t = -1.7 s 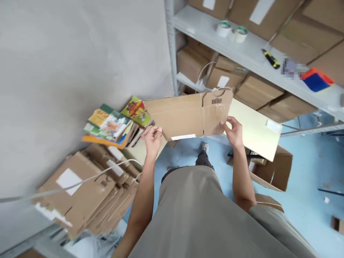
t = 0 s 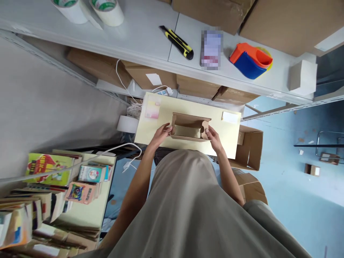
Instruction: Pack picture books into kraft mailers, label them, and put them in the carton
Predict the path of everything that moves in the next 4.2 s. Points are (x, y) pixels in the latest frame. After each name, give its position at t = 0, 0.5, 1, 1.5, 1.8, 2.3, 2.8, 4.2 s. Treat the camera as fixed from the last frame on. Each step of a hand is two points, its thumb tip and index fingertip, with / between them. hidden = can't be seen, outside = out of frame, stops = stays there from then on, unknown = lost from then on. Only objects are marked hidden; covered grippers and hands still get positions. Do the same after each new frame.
left hand: (172, 127)/(171, 124) (175, 130)/(171, 125) (172, 140)/(177, 129) (176, 131)/(175, 121) (176, 133)/(174, 126) (177, 130)/(175, 126) (176, 127)/(175, 127) (177, 126)/(176, 124)
right hand: (207, 129)/(203, 124) (205, 130)/(207, 130) (205, 139)/(204, 131) (204, 131)/(207, 124) (206, 133)/(206, 128) (206, 131)/(204, 128) stops

